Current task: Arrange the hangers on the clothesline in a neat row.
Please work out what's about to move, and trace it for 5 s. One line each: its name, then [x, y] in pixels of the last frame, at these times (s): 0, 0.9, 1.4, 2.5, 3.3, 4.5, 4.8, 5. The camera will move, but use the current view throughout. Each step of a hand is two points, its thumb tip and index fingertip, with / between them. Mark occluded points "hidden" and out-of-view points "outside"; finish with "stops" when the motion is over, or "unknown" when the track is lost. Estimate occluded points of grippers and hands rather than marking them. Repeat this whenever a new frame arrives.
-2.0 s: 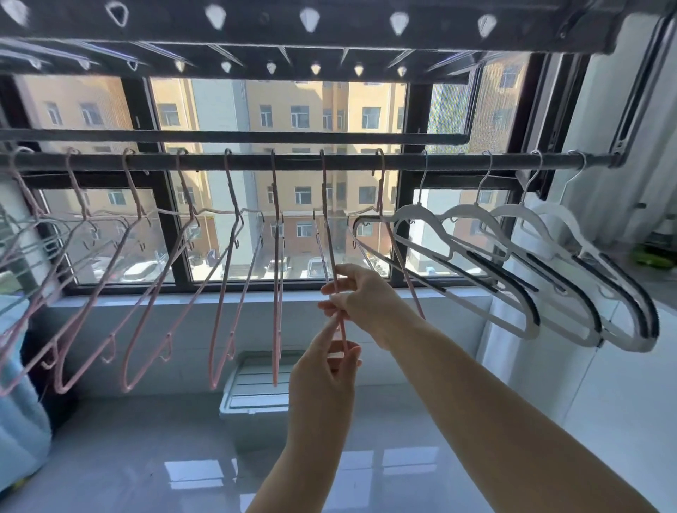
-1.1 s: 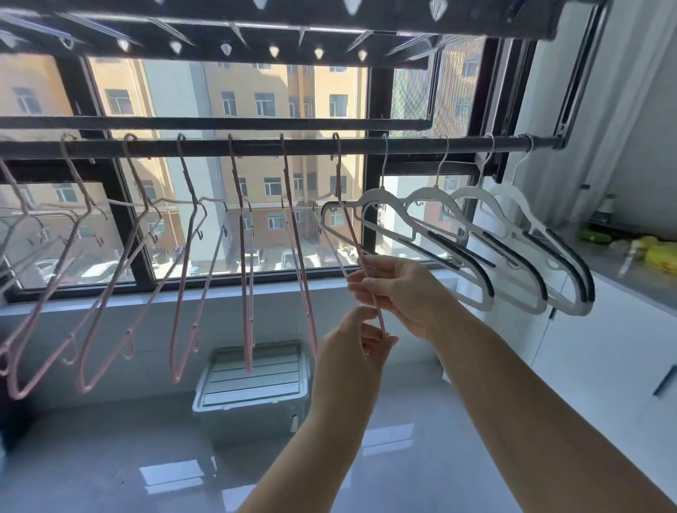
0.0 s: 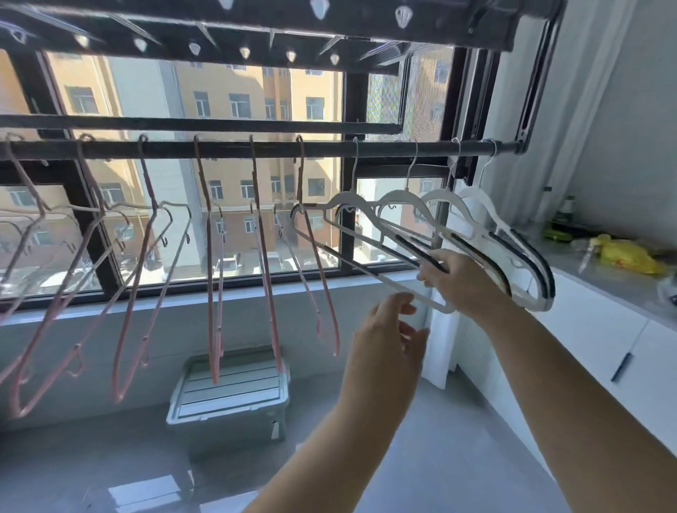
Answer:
pink wire hanger: [314, 259] [314, 259] [314, 259] [340, 246] [334, 258] stops
white hanger with black grips: [370, 249] [383, 239] [394, 241] [394, 241] [394, 241] [378, 242] stops
white hanger with black grips: [434, 241] [434, 241] [434, 241] [434, 241] [434, 241] [419, 239] [428, 240] [428, 239]
left hand: [425, 324]/[418, 290] [439, 326]/[444, 314] [367, 285]/[346, 251] [377, 321]/[372, 286] [462, 304]/[441, 267] [423, 310]/[420, 271] [417, 311]/[421, 275] [414, 312]/[419, 277]
right hand: [421, 265]/[417, 267] [414, 266]/[408, 277] [383, 248]/[373, 227] [348, 279]/[334, 274] [465, 235]/[458, 217] [443, 251]/[444, 240] [439, 244]/[428, 252] [446, 241]/[432, 245]

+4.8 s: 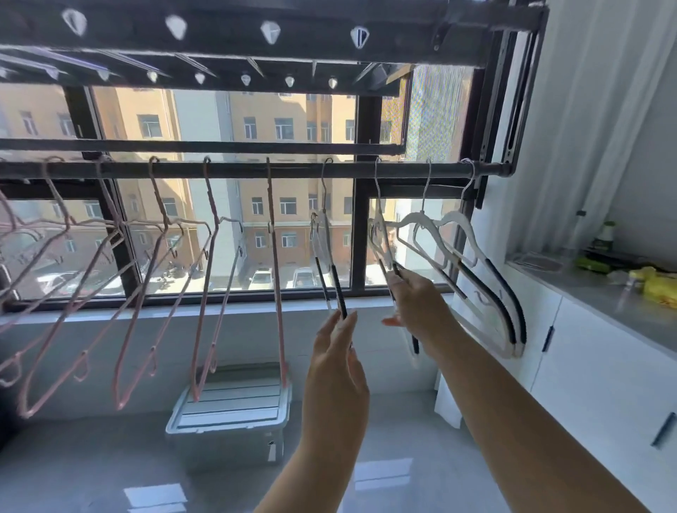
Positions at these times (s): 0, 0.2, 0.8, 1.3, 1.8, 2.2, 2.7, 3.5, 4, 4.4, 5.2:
white hanger with black grips: [389, 267] [390, 266] [380, 266] [374, 265] [382, 261] stops
white hanger with black grips: [450, 270] [450, 270] [450, 270] [450, 270] [450, 270] [439, 255] [430, 255] [428, 255] [428, 254] [444, 266] [430, 256]
left hand: [350, 347]/[357, 306] [347, 347]/[354, 308] [344, 349]/[350, 308] [343, 350]/[357, 308] [416, 340]/[418, 293] [494, 345]/[472, 294] [503, 356]/[467, 301] [500, 367]/[485, 312] [499, 360]/[480, 308] [502, 361]/[473, 321] [490, 351]/[461, 294]
right hand: [389, 272]/[382, 281] [396, 270]/[388, 272] [382, 270]/[374, 273] [379, 270]/[372, 272] [394, 271]/[401, 257] [461, 277]/[458, 253] [458, 276]/[444, 267] [453, 280]/[439, 267] [452, 276]/[438, 268] [482, 265]/[489, 246] [454, 273]/[456, 242]

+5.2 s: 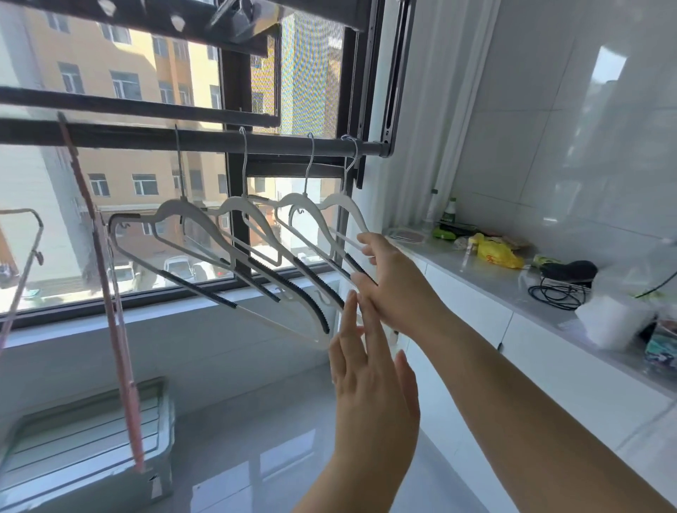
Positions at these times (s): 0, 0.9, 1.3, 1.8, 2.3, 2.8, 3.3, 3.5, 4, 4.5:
white hanger with black grips: [214, 264] [214, 264] [214, 264] [214, 264] [214, 264] [214, 264] [214, 264] [203, 270] [219, 266] [243, 275]
white hanger with black grips: [270, 256] [270, 256] [270, 256] [263, 256] [279, 257] [283, 257] [303, 267] stops
white hanger with black grips: [326, 249] [328, 247] [324, 244] [345, 254] stops
left hand: [400, 351]/[366, 293] [371, 346]/[335, 292] [365, 347]/[328, 295] [352, 351]/[295, 291] [344, 350]/[291, 292] [343, 348]/[288, 294] [323, 349]/[277, 298] [300, 356]/[265, 308] [295, 364]/[273, 314] [158, 422]/[96, 356]
right hand: [353, 265]/[352, 229] [351, 261]/[337, 244] [339, 260]/[341, 241] [281, 274]/[269, 259] [296, 265]/[280, 251] [301, 268]/[282, 257] [245, 259]/[244, 215] [230, 275]/[223, 252] [248, 281]/[225, 265] [139, 369]/[134, 306]

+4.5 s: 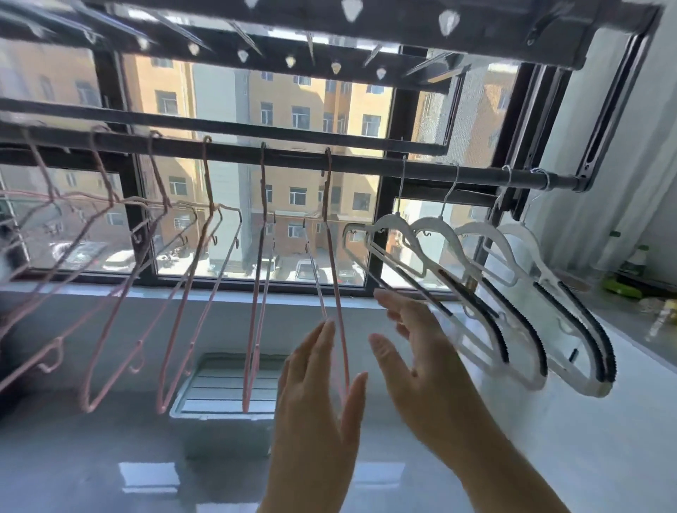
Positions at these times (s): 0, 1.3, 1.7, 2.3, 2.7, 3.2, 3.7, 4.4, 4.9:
pink wire hanger: [260, 286] [260, 286] [260, 286] [257, 277] [263, 276] [261, 279] [233, 272] stops
pink wire hanger: [329, 277] [340, 289] [329, 287] stops
pink wire hanger: [199, 286] [199, 286] [199, 286] [199, 286] [199, 286] [199, 286] [199, 286] [215, 271] [213, 271]
left hand: [375, 372]/[343, 313] [378, 419]/[367, 375] [253, 381]/[233, 339] [262, 408]/[272, 369] [263, 405]/[270, 361] [260, 410]/[265, 364] [163, 387]/[144, 340] [195, 389]/[178, 346] [190, 402]/[180, 356]
right hand: [370, 330]/[366, 286] [340, 369]/[338, 334] [229, 321]/[240, 257] [257, 327]/[252, 295] [262, 327]/[257, 291] [257, 332]/[252, 295] [181, 300]/[197, 246] [193, 313]/[168, 291] [154, 312]/[198, 280]

